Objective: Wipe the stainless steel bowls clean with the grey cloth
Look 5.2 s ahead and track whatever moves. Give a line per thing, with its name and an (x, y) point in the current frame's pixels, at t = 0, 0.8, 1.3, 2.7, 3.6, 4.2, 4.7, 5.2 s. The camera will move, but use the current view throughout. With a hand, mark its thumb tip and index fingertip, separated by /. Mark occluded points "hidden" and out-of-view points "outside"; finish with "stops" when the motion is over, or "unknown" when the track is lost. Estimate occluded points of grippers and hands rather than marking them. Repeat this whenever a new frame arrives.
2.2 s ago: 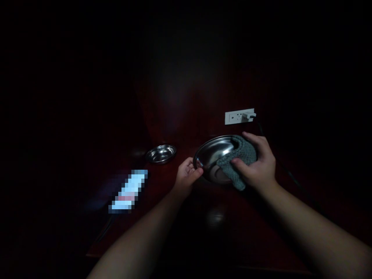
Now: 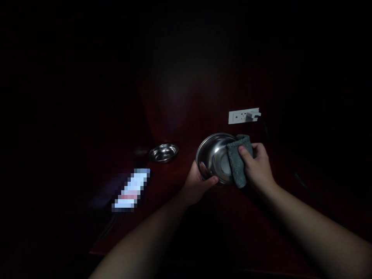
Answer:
grey cloth: (239, 158) (236, 158) (236, 157) (237, 155) (238, 156) (232, 162) (233, 164) (236, 163)
left hand: (219, 179)/(210, 158) (217, 178)/(209, 157) (217, 178)/(209, 157) (218, 176)/(209, 158) (220, 179)/(214, 160) (225, 184)/(219, 159) (226, 187)/(218, 163) (224, 188)/(212, 169)
right hand: (239, 147)/(245, 150) (236, 150)/(242, 148) (235, 151)/(240, 146) (230, 159)/(239, 139) (230, 162)/(237, 136) (228, 169)/(228, 144) (232, 165)/(233, 144) (233, 164)/(239, 140)

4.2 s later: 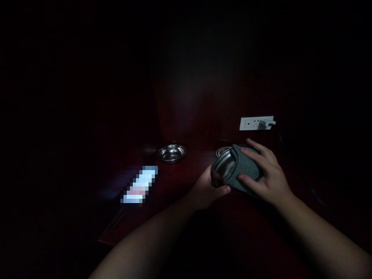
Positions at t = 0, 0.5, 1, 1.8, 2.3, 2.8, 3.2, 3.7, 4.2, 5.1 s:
large stainless steel bowl: (231, 168) (231, 169) (231, 169) (226, 167) (226, 170) (220, 166) (221, 168) (223, 169) stops
grey cloth: (243, 169) (244, 171) (247, 171) (245, 171) (243, 169) (239, 166) stops
left hand: (234, 191)/(229, 165) (235, 194)/(228, 169) (232, 194)/(221, 174) (221, 174)/(208, 158) (226, 182)/(214, 163) (220, 175)/(206, 161) (221, 175)/(207, 161) (224, 177)/(210, 162) (225, 181)/(212, 163) (225, 181)/(212, 162)
right hand: (238, 176)/(240, 150) (242, 172)/(245, 151) (243, 171)/(252, 147) (242, 164)/(255, 153) (245, 158)/(259, 159) (242, 161)/(246, 156) (235, 166)/(241, 154) (236, 166)/(241, 153) (232, 172)/(240, 152) (230, 177)/(240, 152)

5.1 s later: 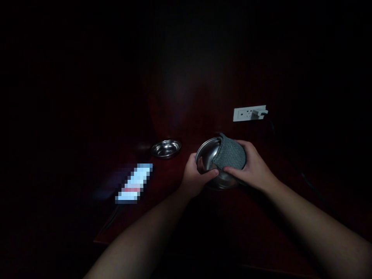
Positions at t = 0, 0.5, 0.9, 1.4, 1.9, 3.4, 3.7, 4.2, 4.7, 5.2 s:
large stainless steel bowl: (218, 163) (219, 164) (218, 164) (218, 164) (218, 158) (219, 159) (217, 157) stops
grey cloth: (230, 155) (231, 159) (231, 158) (231, 159) (233, 158) (235, 164) (232, 161) (235, 159) stops
right hand: (224, 168)/(233, 142) (235, 154)/(232, 144) (234, 154)/(232, 145) (233, 155)/(232, 144) (231, 160)/(236, 142) (233, 162)/(239, 154) (233, 157)/(233, 150) (234, 157)/(243, 153) (233, 156)/(237, 153) (233, 158)/(248, 141)

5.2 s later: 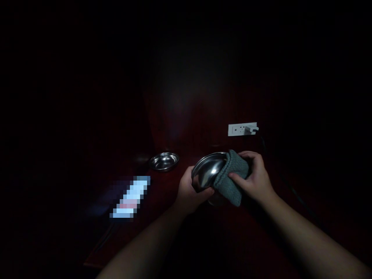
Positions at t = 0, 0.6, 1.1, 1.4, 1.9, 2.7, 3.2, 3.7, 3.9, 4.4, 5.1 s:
large stainless steel bowl: (213, 171) (213, 173) (213, 173) (213, 173) (216, 176) (217, 180) (219, 180) (218, 176) (217, 174) (216, 173) (214, 173)
grey cloth: (232, 176) (229, 177) (227, 176) (228, 177) (237, 178) (231, 177) (237, 172) (239, 170) (239, 170) (238, 172) (231, 166)
left hand: (215, 191)/(204, 169) (215, 189)/(204, 169) (217, 189)/(205, 169) (218, 190)/(206, 171) (219, 197)/(208, 172) (224, 200)/(212, 185) (223, 199)/(211, 183) (221, 196)/(209, 180) (220, 194)/(206, 178) (218, 191)/(204, 178) (218, 191)/(205, 177)
right hand: (229, 173)/(242, 158) (230, 172)/(231, 163) (221, 184)/(226, 156) (226, 175)/(226, 158) (232, 176)/(236, 161) (229, 173)/(231, 157) (238, 164)/(232, 160) (238, 162)/(235, 167) (238, 162)/(233, 165) (237, 162)/(238, 165) (231, 172)/(230, 158)

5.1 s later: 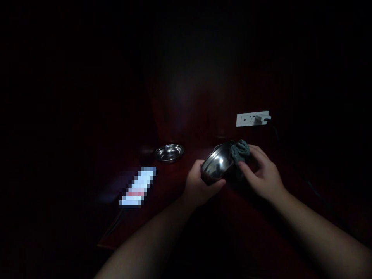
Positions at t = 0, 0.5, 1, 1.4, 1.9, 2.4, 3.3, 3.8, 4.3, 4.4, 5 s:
large stainless steel bowl: (220, 164) (222, 165) (222, 164) (222, 165) (222, 167) (227, 169) (234, 179) (232, 178) (230, 178) (229, 178) (225, 176)
grey cloth: (239, 156) (236, 159) (242, 160) (235, 161) (234, 165) (251, 156) (259, 172) (263, 179) hidden hidden hidden
stack of nested steel bowls: (224, 148) (224, 148) (224, 148) (224, 148) (224, 148) (224, 148) (224, 148) (224, 148) (224, 148) (230, 153) (229, 151)
left hand: (224, 181)/(211, 168) (227, 182)/(214, 167) (226, 183)/(214, 167) (228, 184)/(215, 168) (228, 185)/(217, 169) (229, 188)/(220, 173) (229, 202)/(224, 190) (225, 198)/(222, 190) (219, 196)/(222, 192) (218, 195)/(222, 192) (213, 193)/(219, 189)
right hand: (239, 162)/(238, 148) (240, 165)/(233, 151) (245, 158)/(239, 149) (241, 167)/(232, 156) (236, 173)/(228, 163) (259, 157)/(250, 151) unknown

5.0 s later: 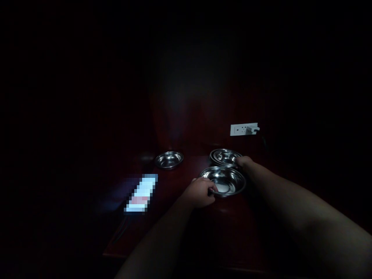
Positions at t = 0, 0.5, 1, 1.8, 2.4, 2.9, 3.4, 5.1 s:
large stainless steel bowl: (223, 181) (222, 171) (220, 171) (222, 174) (226, 167) (226, 164) (229, 163) (229, 163)
grey cloth: hidden (254, 179) (254, 179) (254, 179) (254, 179) (254, 179) (254, 179) (229, 182)
stack of nested steel bowls: (226, 158) (227, 148) (223, 162) (223, 168) (228, 162) (227, 159) stops
left hand: (212, 197)/(218, 194) (212, 183)/(213, 168) (216, 182)/(202, 164) (216, 181)/(201, 165) (218, 173)/(206, 159) (218, 169)/(207, 157) (218, 169)/(208, 157) (178, 165)/(175, 161)
right hand: (231, 158)/(233, 160) (234, 151)/(234, 152) (228, 164)/(231, 160) (231, 166)/(232, 162) unknown

